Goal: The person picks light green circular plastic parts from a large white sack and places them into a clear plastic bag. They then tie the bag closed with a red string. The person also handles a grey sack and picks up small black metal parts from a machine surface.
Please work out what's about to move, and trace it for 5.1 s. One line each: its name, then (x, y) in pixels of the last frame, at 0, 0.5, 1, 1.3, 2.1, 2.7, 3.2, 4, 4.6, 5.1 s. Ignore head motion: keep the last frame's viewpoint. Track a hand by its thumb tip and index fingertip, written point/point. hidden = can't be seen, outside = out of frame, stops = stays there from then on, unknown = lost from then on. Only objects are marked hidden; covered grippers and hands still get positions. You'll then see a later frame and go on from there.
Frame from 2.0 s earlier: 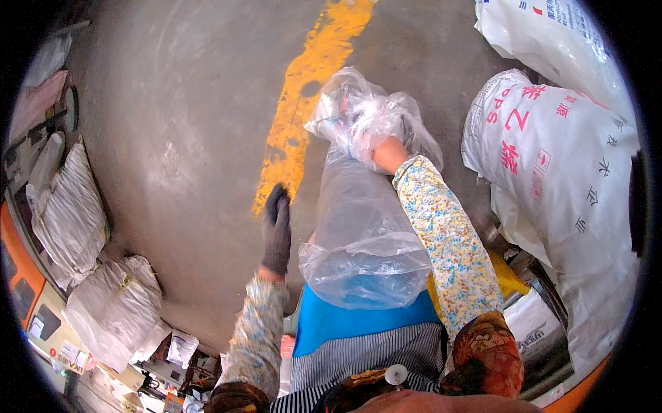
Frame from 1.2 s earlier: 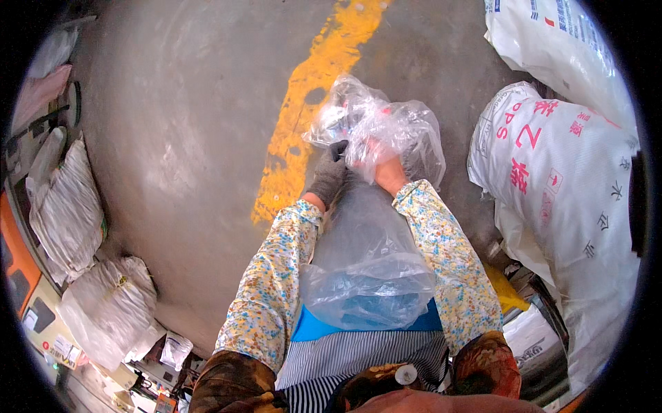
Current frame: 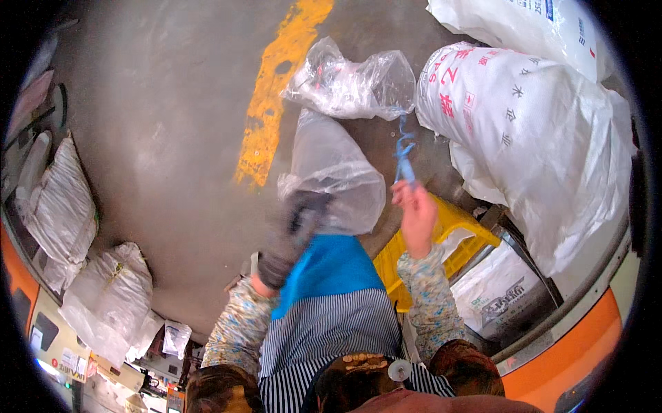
crumpled clear plastic bag of strings: (349, 85) (349, 85) (349, 85) (341, 83) (341, 91) (367, 115) (373, 132) (384, 142) (402, 145) (400, 131)
blue string: (404, 155) (295, 260) (189, 245) (205, 176) (242, 170) (313, 85) (315, 92) (316, 96) (339, 102) (395, 149)
left hand: (315, 209)/(320, 190) (254, 244)/(269, 235) (157, 254)/(152, 245) (228, 180)/(232, 173) (249, 193)/(254, 189) (324, 92)/(315, 85) (332, 118)/(328, 113) (331, 146)/(333, 120) (347, 108)/(342, 106) (384, 148)/(395, 126)
right hand: (396, 192)/(392, 194) (381, 264)/(378, 266) (408, 172)/(413, 162) (375, 89)/(373, 84) (367, 94)/(373, 93) (392, 123)/(391, 115) (391, 138)/(386, 129) (412, 141)/(402, 132) (422, 147)/(417, 148) (399, 164)/(395, 160)

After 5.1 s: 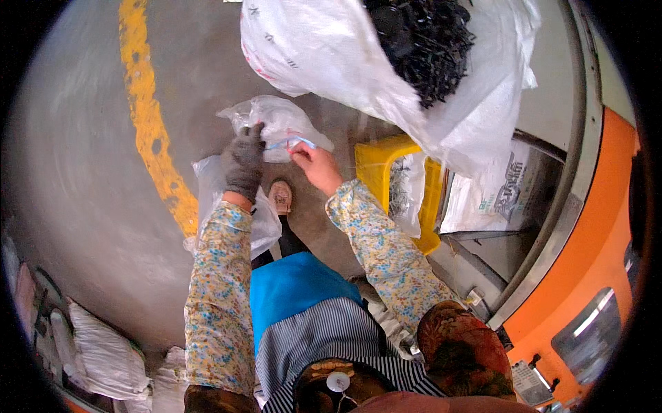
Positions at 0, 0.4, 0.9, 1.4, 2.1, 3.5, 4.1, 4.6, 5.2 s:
clear plastic bag of dark parts: (219, 196) (219, 196) (219, 196) (220, 202) (204, 207) (197, 196) (200, 196) (204, 193) (204, 191)
blue string: (281, 144) (185, 181) (263, 298) (231, 268) (199, 234) (203, 224) (207, 223) (204, 222) (200, 221)
red string: (293, 151) (341, 168) (235, 287) (227, 249) (221, 206) (239, 201) (230, 208) (234, 217) (233, 216)
left hand: (270, 151)/(263, 123) (161, 216)/(161, 208) (252, 288)/(249, 275) (241, 222)/(223, 224) (224, 206)/(223, 201) (239, 203)/(237, 199) (235, 207)/(237, 202) (233, 212)/(234, 206) (230, 211)/(230, 202)
right hand: (297, 154)/(293, 152) (345, 179)/(338, 176) (271, 288)/(266, 286) (260, 195)/(259, 179) (261, 217)/(258, 218) (239, 193)/(233, 190) (236, 203)/(233, 198) (243, 210)/(240, 205) (241, 205)/(236, 203)

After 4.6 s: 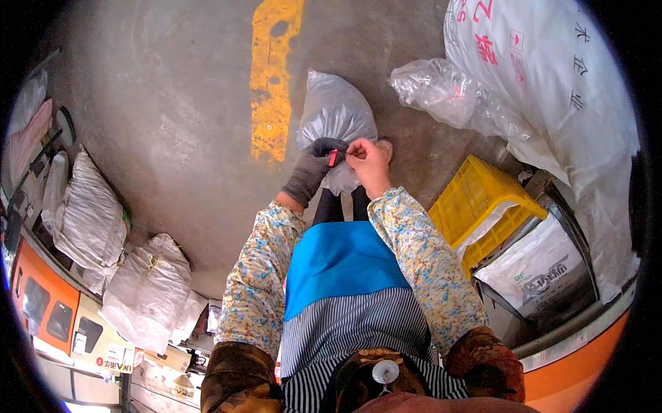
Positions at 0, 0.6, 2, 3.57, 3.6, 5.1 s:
blue string: (296, 143) (293, 139) hidden (279, 154) (279, 154) (286, 161)
red string: (333, 158) (332, 156) (326, 145) (339, 151) (339, 151) (334, 150)
left hand: (340, 153)/(342, 147) (336, 150)/(342, 140) (338, 151)/(338, 146) (327, 150)/(331, 135) (327, 152)/(331, 138) (318, 157)/(319, 155)
right hand: (346, 156)/(347, 150) (346, 150)/(341, 143) (356, 147)/(358, 153) (341, 145)/(336, 144) (340, 146)/(335, 146) (346, 150)/(348, 147)

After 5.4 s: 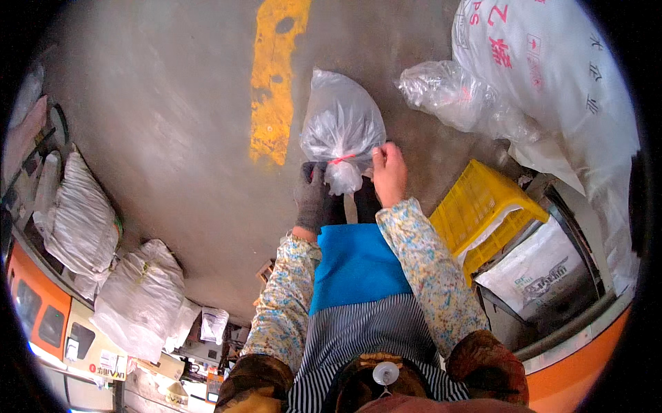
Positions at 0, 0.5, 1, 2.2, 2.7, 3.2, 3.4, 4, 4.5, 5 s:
clear plastic bag of dark parts: (341, 123) (368, 146) (417, 343) (343, 388) (375, 395) (370, 364) (373, 371) (378, 361) hidden hidden
blue string: (292, 182) (297, 222) hidden hidden hidden hidden hidden hidden hidden hidden
red string: (342, 159) (368, 199) (372, 378) (327, 403) (356, 410) (366, 359) (359, 373) (360, 326) hidden hidden
grey woven sack: hidden hidden (368, 328) (368, 328) (381, 342) (372, 343) (370, 340) (375, 344) (367, 377) (372, 388)
left hand: (329, 181)/(326, 166) (279, 242)/(281, 241) (209, 198)/(216, 189) (394, 329)/(397, 321) (398, 345)/(403, 338) (380, 348)/(383, 343) (379, 347)/(381, 342) (385, 369)/(388, 363) (391, 362)/(394, 363) (399, 378)/(400, 377)
right hand: (360, 152)/(366, 158) (367, 196)/(360, 201) (380, 379)/(373, 366) (328, 403)/(327, 404) (361, 411)/(358, 409) (357, 367)/(357, 366) (364, 377)/(363, 374) (352, 330)/(350, 327) (346, 390)/(348, 389) (346, 399)/(345, 399)

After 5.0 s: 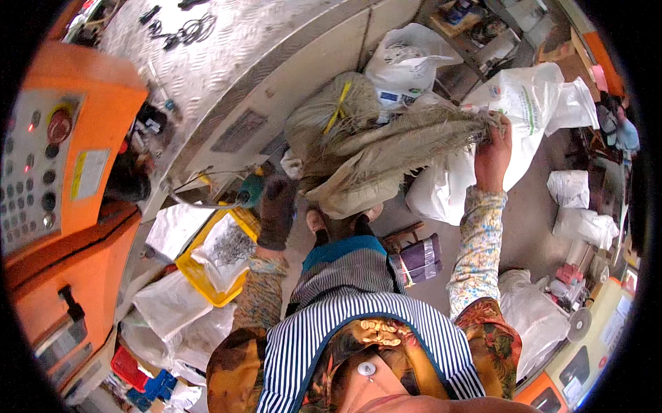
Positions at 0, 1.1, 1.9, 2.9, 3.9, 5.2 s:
blue string: hidden hidden (335, 218) hidden (359, 172) (345, 158)
grey woven sack: (378, 165) (345, 154) (326, 148) (348, 171) (354, 187) (343, 165)
left hand: (294, 193)/(293, 183) (312, 196)/(306, 183) (320, 213)/(316, 200) (330, 168)/(329, 159) (352, 166)/(350, 157) (333, 177)/(333, 169)
right hand: (494, 125)/(502, 111) (407, 243)/(408, 240) (390, 208)/(388, 207) (371, 201)/(368, 195) (347, 154)/(343, 151) (365, 142)/(362, 146)

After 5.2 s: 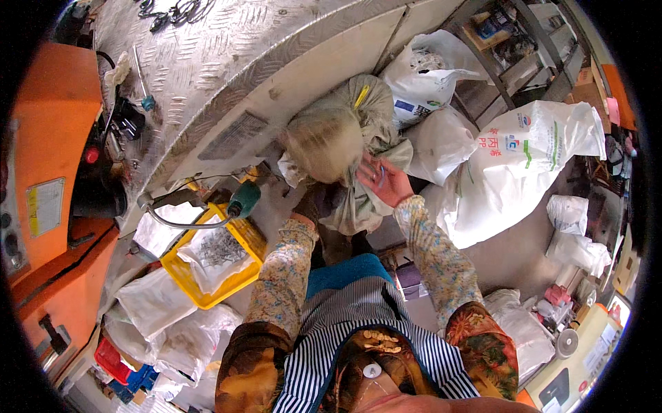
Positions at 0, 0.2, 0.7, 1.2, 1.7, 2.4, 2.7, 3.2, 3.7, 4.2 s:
blue string: (353, 173) (363, 178) (362, 166) (351, 172) (363, 153) (369, 185) (351, 212) (371, 233) (373, 175) (367, 176)
grey woven sack: (346, 176) (345, 173) (350, 189) stops
left hand: (338, 193)/(338, 184) (339, 192)/(333, 184) (354, 187)/(357, 177) (359, 187)/(357, 180) (364, 176)/(365, 168) (362, 176)/(367, 176) (363, 194)/(368, 187) (354, 241)/(363, 229) (373, 231)/(381, 219) (371, 195)/(373, 196)
right hand: (380, 162)/(376, 165) (369, 153)/(368, 158) (377, 155)/(377, 157) (372, 145)/(370, 151) (368, 180)/(370, 170) (384, 201)/(379, 207) (379, 231)/(373, 239) (403, 250)/(398, 260) (392, 187)/(385, 190) (387, 204)/(387, 203)

